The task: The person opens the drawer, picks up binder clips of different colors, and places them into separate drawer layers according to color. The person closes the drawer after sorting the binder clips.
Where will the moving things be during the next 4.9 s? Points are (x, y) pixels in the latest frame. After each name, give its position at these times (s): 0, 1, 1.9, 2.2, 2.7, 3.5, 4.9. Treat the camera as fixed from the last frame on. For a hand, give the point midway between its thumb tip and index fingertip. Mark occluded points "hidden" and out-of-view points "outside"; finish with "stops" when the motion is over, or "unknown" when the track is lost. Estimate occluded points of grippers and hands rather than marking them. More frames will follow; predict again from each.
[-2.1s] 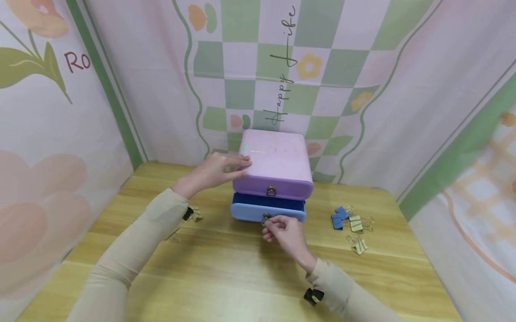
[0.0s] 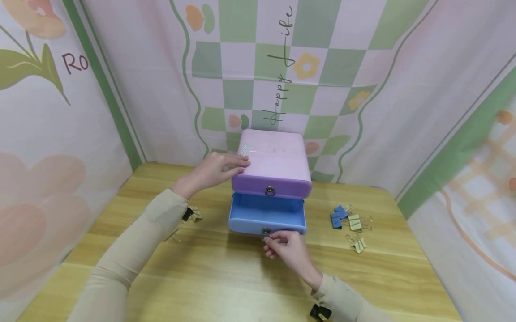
right hand: (276, 240) (279, 243) (302, 249) (317, 243) (336, 223) (353, 212) (352, 215)

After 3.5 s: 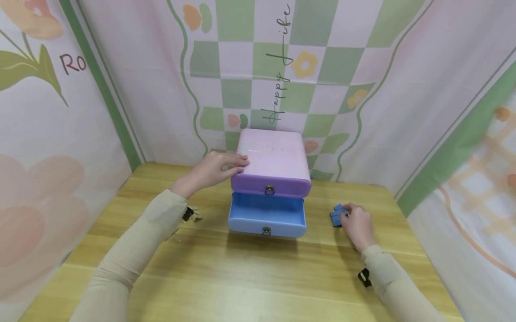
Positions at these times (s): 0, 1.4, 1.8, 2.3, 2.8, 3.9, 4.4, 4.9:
blue binder clip: (336, 219) (332, 222) (333, 220) (333, 217) (331, 215) (323, 212) (313, 213) (304, 215)
right hand: (352, 211) (352, 213) (351, 212) (351, 210) (350, 208) (343, 206) (333, 206) (322, 207)

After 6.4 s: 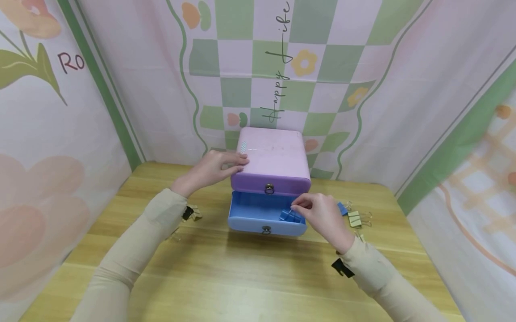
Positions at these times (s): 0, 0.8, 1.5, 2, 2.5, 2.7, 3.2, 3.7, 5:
right hand: (303, 207) (299, 210) (298, 210) (299, 210) (308, 205) (315, 203) (328, 199) (336, 195) (351, 193)

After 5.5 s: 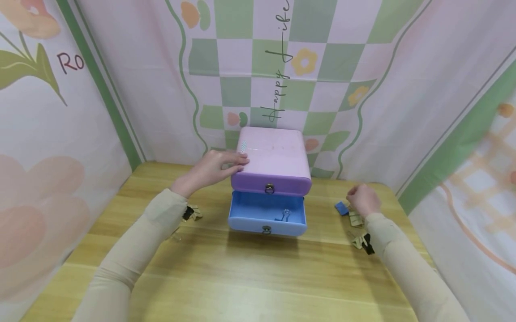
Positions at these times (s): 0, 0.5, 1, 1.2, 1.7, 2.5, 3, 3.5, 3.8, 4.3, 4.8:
blue binder clip: (341, 208) (341, 208) (340, 208) (340, 208) (341, 207) (340, 206) (337, 205) (334, 205) (332, 205) (329, 208) (323, 208)
right hand: (359, 196) (360, 202) (357, 202) (356, 202) (357, 201) (356, 199) (351, 198) (348, 197) (346, 197) (343, 198) (337, 199)

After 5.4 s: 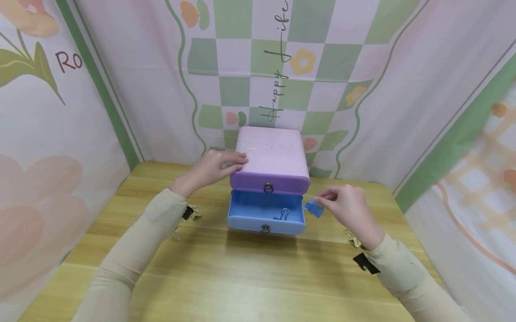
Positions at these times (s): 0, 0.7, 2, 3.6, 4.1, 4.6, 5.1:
blue binder clip: (314, 208) (302, 208) (278, 211) (273, 215) (270, 215) stops
right hand: (327, 200) (312, 200) (285, 202) (281, 207) (280, 202) (279, 201) (285, 187)

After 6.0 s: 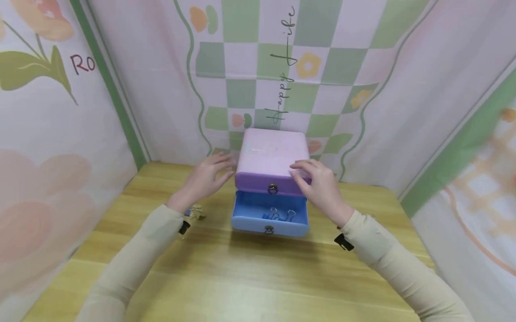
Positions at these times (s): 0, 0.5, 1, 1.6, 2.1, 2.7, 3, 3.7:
left hand: (245, 168) (226, 181) (206, 193) (190, 202) (179, 212) (177, 216) (178, 214) (181, 210)

